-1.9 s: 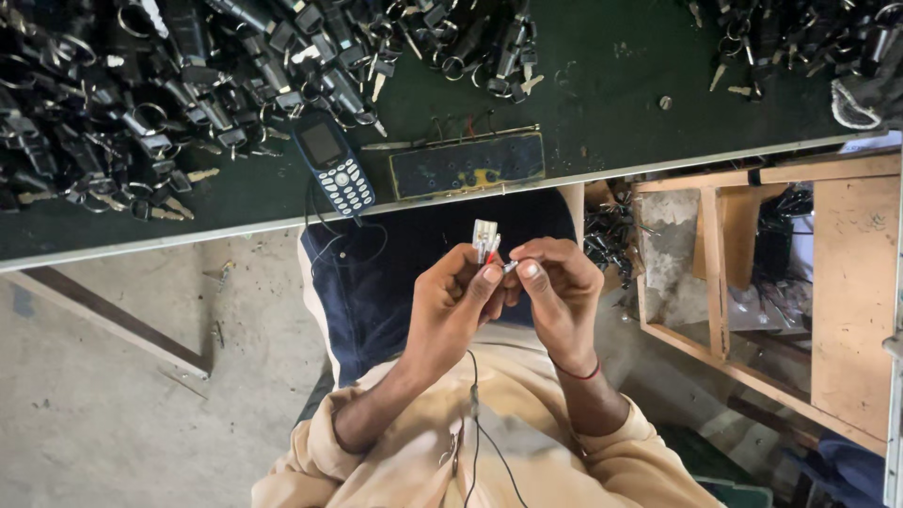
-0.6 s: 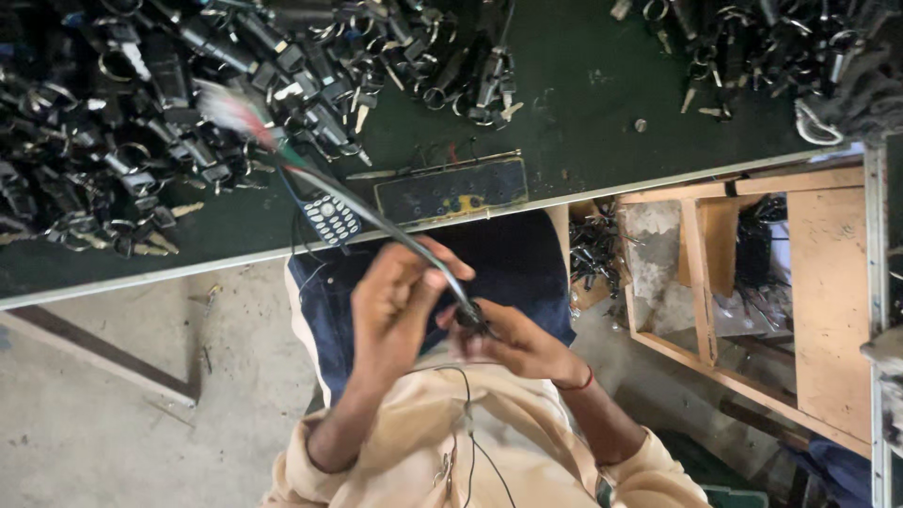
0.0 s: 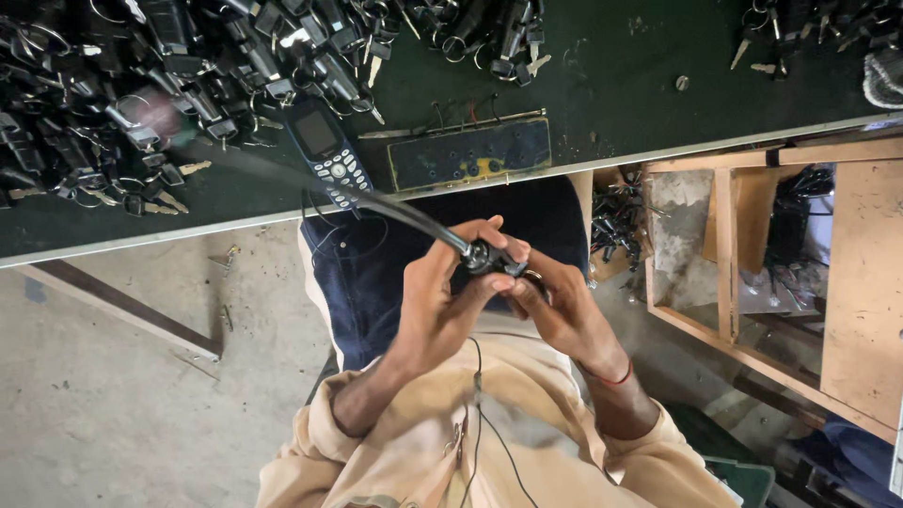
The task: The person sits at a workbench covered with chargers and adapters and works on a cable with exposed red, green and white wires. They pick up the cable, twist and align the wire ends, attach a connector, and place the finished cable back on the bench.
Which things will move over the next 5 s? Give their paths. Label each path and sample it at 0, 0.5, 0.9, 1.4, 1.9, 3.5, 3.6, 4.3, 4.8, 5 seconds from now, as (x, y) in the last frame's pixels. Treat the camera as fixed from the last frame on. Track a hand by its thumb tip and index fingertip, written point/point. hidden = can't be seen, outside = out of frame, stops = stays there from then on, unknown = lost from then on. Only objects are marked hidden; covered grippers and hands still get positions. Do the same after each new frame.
black ignition switch with cable: (487, 260) (451, 251) (377, 212) (398, 199) (450, 190) outside stops
black ignition switch with cable: hidden hidden hidden hidden hidden (482, 117) (423, 178) (445, 120) (423, 142) (422, 152)
pair of black-headed keys on a ring: (531, 278) (506, 272) (598, 213) (491, 201) (483, 180) (443, 44) stops
left hand: (504, 274)/(495, 237) (451, 245)/(436, 203) (326, 199)/(345, 163) (360, 163)/(377, 138) (444, 124)/(434, 91) (438, 63)/(436, 13) (429, 40)/(446, 16) (441, 121)/(460, 139) (434, 140)/(441, 145) (428, 142)/(435, 155)
right hand: (506, 289)/(493, 264) (478, 271)/(476, 256) (565, 207)/(554, 184) (462, 169)/(462, 110) (476, 118)/(432, 139) (449, 152)/(448, 124) (412, 206)/(415, 172) (471, 76)/(448, 69) (450, 109)/(442, 110) (440, 124)/(436, 124)

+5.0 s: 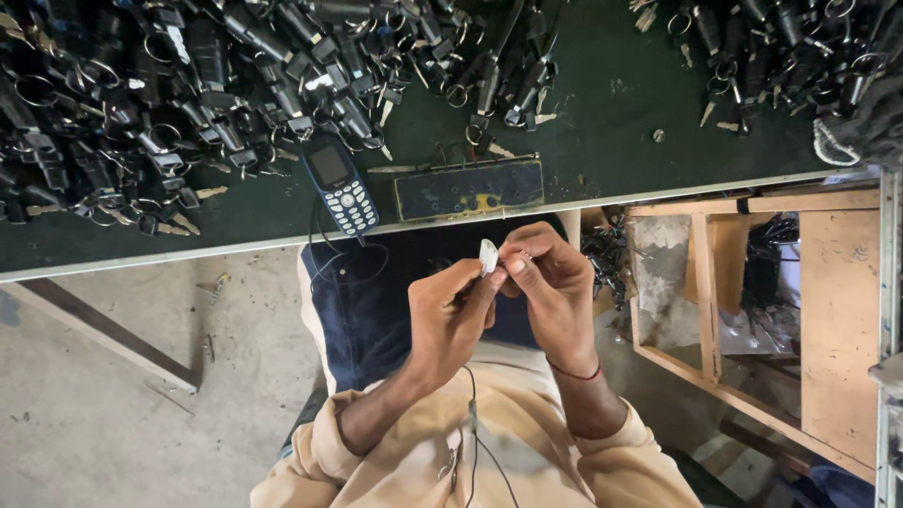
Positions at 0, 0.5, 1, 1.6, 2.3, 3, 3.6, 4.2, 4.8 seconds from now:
black ignition switch with cable: (491, 282) (480, 298) (468, 310) (468, 310) (508, 316) (502, 294) (394, 273) (467, 314) (482, 315)
pair of black-headed keys on a ring: hidden hidden hidden hidden hidden (529, 314) (559, 310) (599, 305) (539, 303)
left hand: (498, 274)/(502, 284) (485, 294)/(488, 302) (470, 297)/(481, 297) (477, 305)/(483, 301) (426, 266)/(423, 222) (503, 307)/(513, 277) (425, 292)/(422, 258) (453, 350)/(456, 298) (498, 339)/(485, 335)
right hand: (511, 258)/(505, 256) (498, 281)/(497, 271) (501, 296)/(491, 285) (489, 290)/(488, 295) (484, 332)/(487, 295) (530, 322)/(517, 304) (694, 303)/(678, 280) (590, 335)/(630, 289) (529, 313)/(510, 274)

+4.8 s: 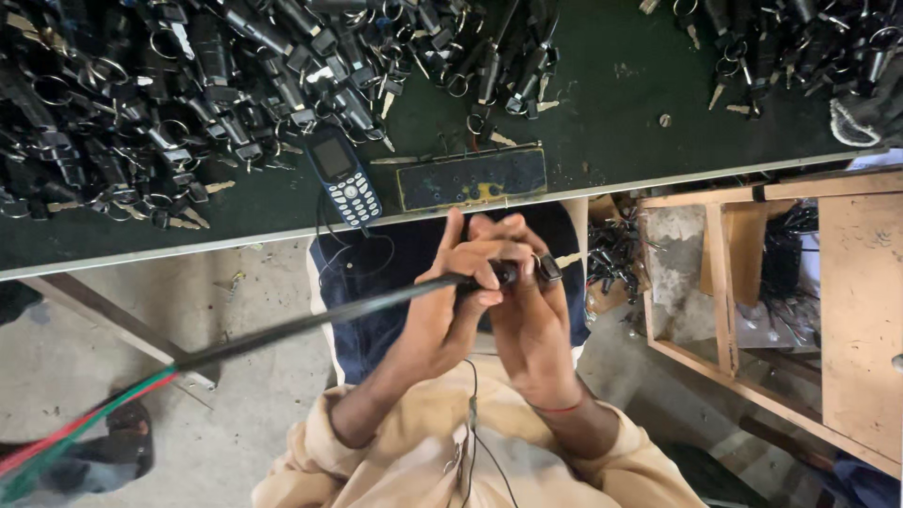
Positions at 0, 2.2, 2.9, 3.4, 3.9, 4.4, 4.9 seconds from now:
black ignition switch with cable: (487, 275) (593, 79) stops
black ignition switch with cable: hidden hidden (486, 289) (474, 272) (484, 283) (471, 301) (473, 300)
pair of black-headed keys on a ring: (545, 267) (603, 119) stops
left hand: (498, 287)/(486, 282) (484, 249)/(497, 228) (489, 215)/(513, 194) (476, 236)/(503, 226) (503, 277)/(507, 277) (496, 292)/(502, 286) (487, 293)/(498, 285)
right hand: (530, 264)/(511, 228) outside (474, 306)/(469, 284) (481, 299)/(477, 263) (517, 265)/(519, 253) (501, 281)/(510, 280) (503, 291)/(506, 264)

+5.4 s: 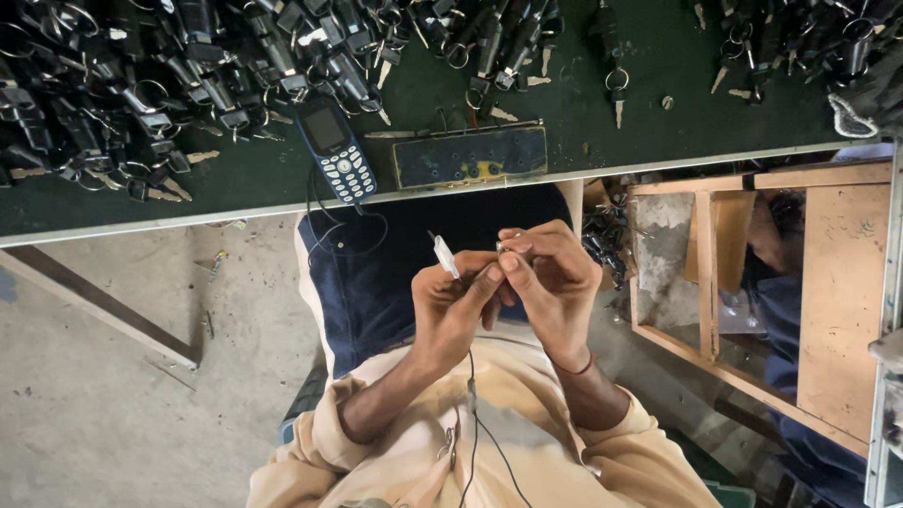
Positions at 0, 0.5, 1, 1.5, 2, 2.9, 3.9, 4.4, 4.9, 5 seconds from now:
black ignition switch with cable: (480, 278) (484, 279) (486, 291) (492, 308) (517, 292) (455, 261) (467, 265) (482, 258) (445, 253) (448, 257)
pair of black-headed keys on a ring: hidden hidden hidden hidden hidden (557, 290) (574, 256) (582, 280) (517, 282) (527, 243)
left hand: (493, 270)/(508, 266) (493, 268)/(507, 277) (502, 287)/(510, 293) (409, 190)/(437, 205) (376, 176)/(396, 158) (426, 272)/(401, 234) (474, 275)/(441, 253) (463, 272)/(447, 244) (427, 264)/(418, 242) (454, 269)/(430, 256)
right hand: (509, 257)/(514, 248) (537, 257)/(521, 238) (518, 277)/(514, 279) (467, 321)/(456, 304) (509, 316)/(484, 296) (557, 308)/(549, 274) (549, 258)/(573, 222) (548, 271)/(569, 258) (489, 259)/(493, 241) (495, 253)/(494, 226)

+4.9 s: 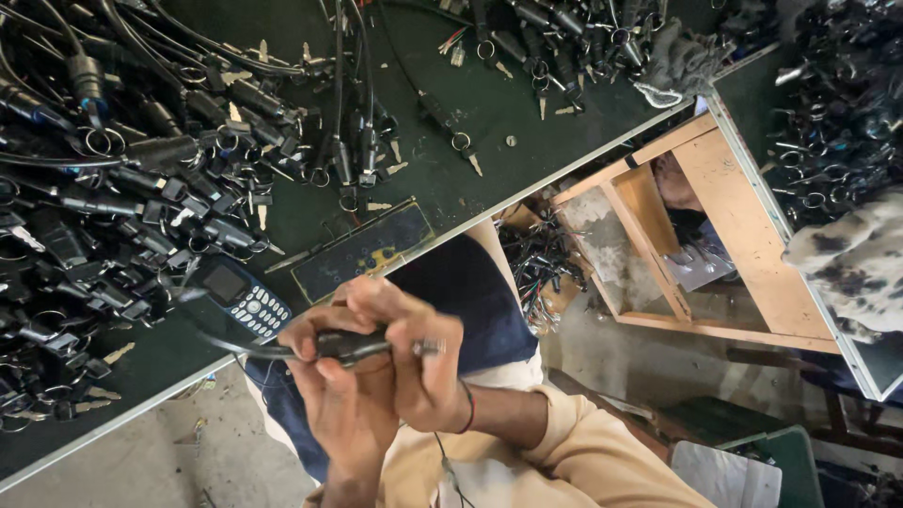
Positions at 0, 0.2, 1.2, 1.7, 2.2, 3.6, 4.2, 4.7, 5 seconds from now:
black ignition switch with cable: (346, 346) (353, 348) (397, 131) stops
black ignition switch with cable: hidden hidden hidden hidden hidden (414, 317) (399, 336) (401, 345) (393, 346)
pair of black-headed keys on a ring: (420, 347) (422, 299) (413, 147) stops
left hand: (329, 366)/(321, 344) (360, 358)/(336, 354) (397, 333)/(388, 285) (401, 336)/(408, 314) (413, 316)/(386, 277) (409, 339)/(386, 300) (393, 328)/(394, 316) (418, 341)/(414, 332) (404, 339)/(401, 334)
right hand: (401, 329)/(394, 310) (407, 320)/(394, 293) (419, 154)/(432, 100) unknown

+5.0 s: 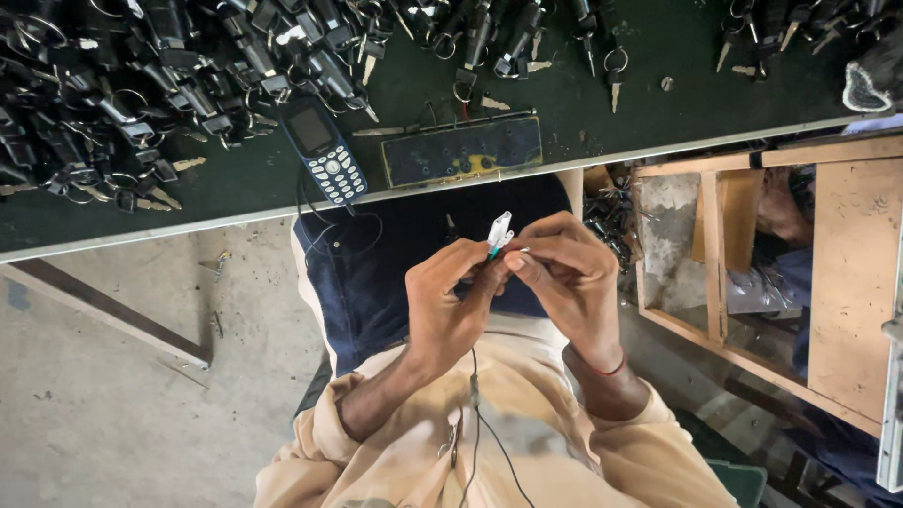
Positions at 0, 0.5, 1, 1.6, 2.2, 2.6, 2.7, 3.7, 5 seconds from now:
black ignition switch with cable: (491, 265) (489, 263) (484, 259) (480, 260) (482, 267) (479, 268) (479, 269) (470, 266) (474, 247)
left hand: (507, 262)/(504, 255) (504, 264)/(507, 253) (498, 253)/(502, 240) (494, 258)/(497, 246) (493, 266)/(500, 260) (488, 270)/(494, 255) (488, 270)/(494, 255) (473, 262)/(480, 249) (485, 266)/(478, 226)
right hand: (517, 258)/(511, 249) (533, 243)/(529, 230) (515, 234)/(507, 229) (510, 240)/(504, 238) (507, 242)/(503, 235) (506, 248)/(499, 244) (506, 250)/(501, 246) (496, 268)/(482, 246) (496, 276)/(492, 267)

